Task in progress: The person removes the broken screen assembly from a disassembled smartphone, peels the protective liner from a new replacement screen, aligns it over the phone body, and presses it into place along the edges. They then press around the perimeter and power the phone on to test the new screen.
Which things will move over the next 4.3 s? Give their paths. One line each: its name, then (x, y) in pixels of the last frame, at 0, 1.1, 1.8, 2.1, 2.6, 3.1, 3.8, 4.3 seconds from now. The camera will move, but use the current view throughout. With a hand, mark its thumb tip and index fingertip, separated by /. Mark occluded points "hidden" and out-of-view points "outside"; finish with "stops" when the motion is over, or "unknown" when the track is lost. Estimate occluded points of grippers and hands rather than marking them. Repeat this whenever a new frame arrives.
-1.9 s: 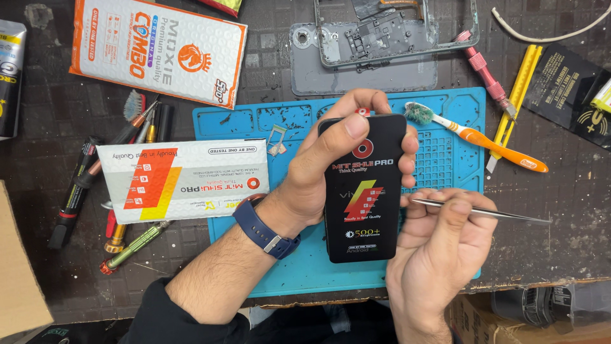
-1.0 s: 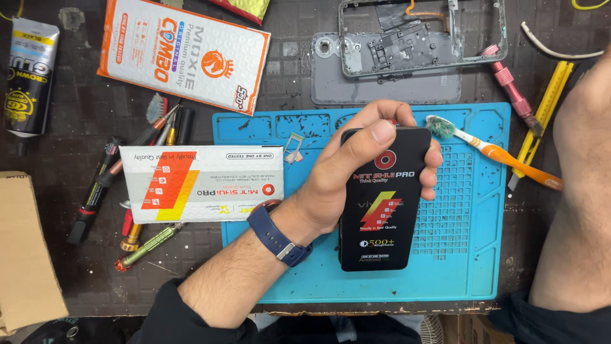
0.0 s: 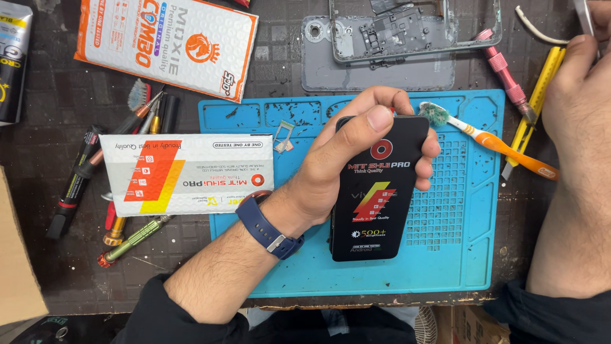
smartphone with black replacement screen: (375, 189) (376, 188) (378, 190) (378, 190) (374, 182) (373, 174) (376, 173) (371, 178)
metal tweezers: (585, 21) (583, 22) (580, 32) (589, 51) stops
left hand: (378, 115)/(402, 122) (375, 111)/(403, 124) (373, 109)/(404, 123) (374, 110)/(403, 123) (360, 120)/(380, 112) (349, 110)/(370, 103) (352, 107)/(389, 106) (356, 89)/(414, 107)
right hand: (589, 47)/(578, 25) (587, 49)/(577, 33) (566, 53)/(575, 43) (587, 46)/(569, 49) (392, 204)/(479, 140) (348, 232)/(422, 168) (340, 223)/(432, 174) (525, 89)/(569, 39)

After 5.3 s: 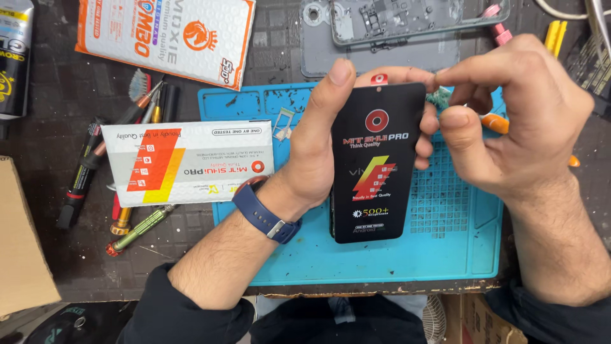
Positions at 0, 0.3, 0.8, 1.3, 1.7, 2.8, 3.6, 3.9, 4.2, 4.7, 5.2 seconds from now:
smartphone with black replacement screen: (374, 164) (376, 165) (377, 166) (377, 165) (377, 166) (376, 174) (373, 168) (374, 168) (371, 162) (366, 150) (368, 150)
left hand: (336, 62)/(422, 90) (320, 61)/(416, 92) (331, 59)/(415, 95) (333, 55)/(417, 94) (334, 55)/(419, 93) (347, 63)/(423, 97) (333, 57)/(409, 89) (329, 56)/(409, 84) (314, 62)/(398, 72) (293, 47)/(385, 58) (288, 52)/(386, 70)
right hand: (449, 104)/(462, 82) (444, 101)/(455, 80) (436, 122)/(438, 105) (390, 211)/(371, 192) (388, 189)/(375, 155) (404, 129)/(414, 79) (416, 112)/(431, 74) (378, 157)/(420, 68) (343, 207)/(432, 97) (332, 208)/(402, 159) (338, 205)/(414, 164)

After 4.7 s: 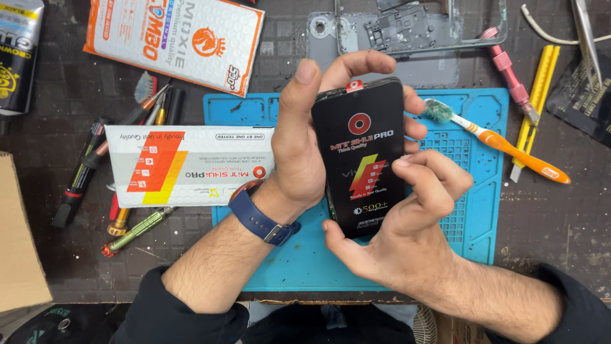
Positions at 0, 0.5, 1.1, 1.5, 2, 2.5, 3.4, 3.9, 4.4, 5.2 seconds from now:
smartphone with black replacement screen: (365, 161) (367, 161) (367, 164) (368, 170) (369, 169) (370, 171) (370, 171) (373, 178) (387, 164) (426, 137)
white Mitshui Pro screen package: (192, 165) (192, 165) (192, 165) (192, 165) (192, 165) (192, 165) (192, 165) (192, 165) (192, 165) (197, 181)
left hand: (299, 59)/(386, 73) (293, 63)/(387, 84) (325, 70)/(392, 86) (329, 74)/(396, 94) (328, 73)/(397, 93) (331, 75)/(399, 97) (353, 116)/(395, 95) (364, 118)/(392, 97) (312, 101)/(347, 46) (239, 191)/(222, 148)
right hand: (329, 216)/(400, 171) (335, 214)/(412, 177) (394, 175)/(475, 115) (436, 109)/(429, 86) (439, 113)/(418, 77) (461, 106)/(448, 94) (391, 191)/(371, 128) (402, 218)/(341, 179) (389, 194)/(350, 166) (423, 167)/(381, 135)

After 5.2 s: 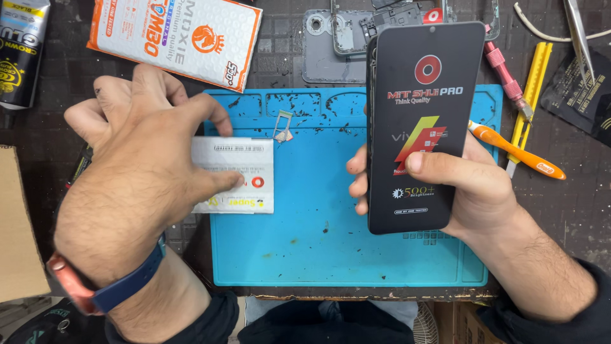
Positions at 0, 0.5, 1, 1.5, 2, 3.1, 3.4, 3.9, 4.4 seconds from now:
smartphone with black replacement screen: (420, 131) (418, 129) (420, 129) (419, 130) (419, 129) (380, 163) (369, 173) (353, 153) (363, 153)
white Mitshui Pro screen package: (194, 175) (175, 177) (71, 119) (168, 156) (71, 64) outside stops
left hand: (237, 187)/(220, 144) (193, 176)/(195, 141) (185, 165)/(71, 74) (204, 150)/(125, 102) (150, 104)/(83, 73) (398, 140)/(410, 70) (395, 149)/(421, 117) (360, 111)/(405, 104) (377, 84)/(417, 103)
right hand: (416, 160)/(375, 130) (414, 155)/(375, 131) (415, 153)/(374, 129) (411, 156)/(371, 129) (411, 156)/(371, 131) (383, 200)/(347, 154) (367, 209)/(336, 163) (489, 146)/(398, 165) outside/(488, 79)

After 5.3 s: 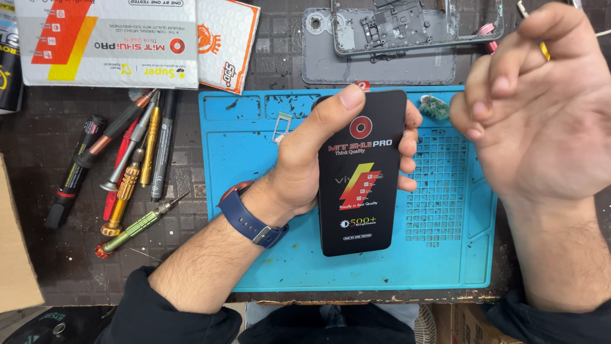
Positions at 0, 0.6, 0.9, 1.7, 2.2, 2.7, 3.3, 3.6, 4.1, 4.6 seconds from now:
left hand: (351, 89)/(410, 125) (353, 89)/(416, 131) (358, 84)/(426, 124) (351, 67)/(429, 121) (334, 53)/(425, 116) (329, 54)/(418, 117) (335, 58)/(416, 114) (335, 57)/(419, 110) stops
right hand: outside/(520, 63) (533, 83)/(490, 92) (511, 84)/(492, 95) (464, 100)/(462, 80) (437, 100)/(435, 76) (430, 103)/(430, 82) (429, 103)/(431, 86) (427, 102)/(430, 83) (419, 109)/(421, 92) (423, 106)/(424, 94)

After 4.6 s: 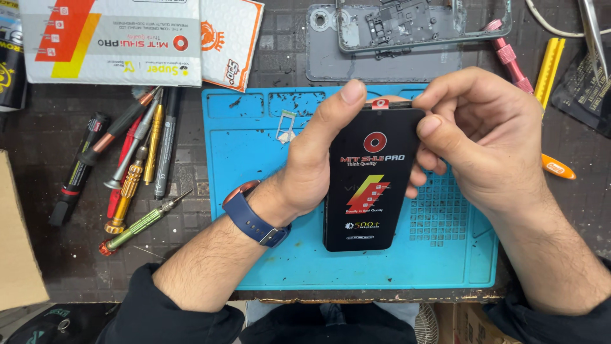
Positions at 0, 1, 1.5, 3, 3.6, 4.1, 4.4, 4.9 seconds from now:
left hand: (347, 81)/(423, 130) (319, 63)/(429, 140) (343, 69)/(426, 139) (344, 69)/(426, 138) (346, 72)/(425, 138) (344, 73)/(421, 144) (344, 72)/(423, 140) (343, 72)/(424, 137)
right hand: (425, 122)/(426, 110) (435, 123)/(434, 106) (431, 123)/(431, 108) (429, 128)/(433, 111) (433, 124)/(430, 112) (441, 117)/(434, 118) (446, 119)/(441, 89) (450, 118)/(424, 107)

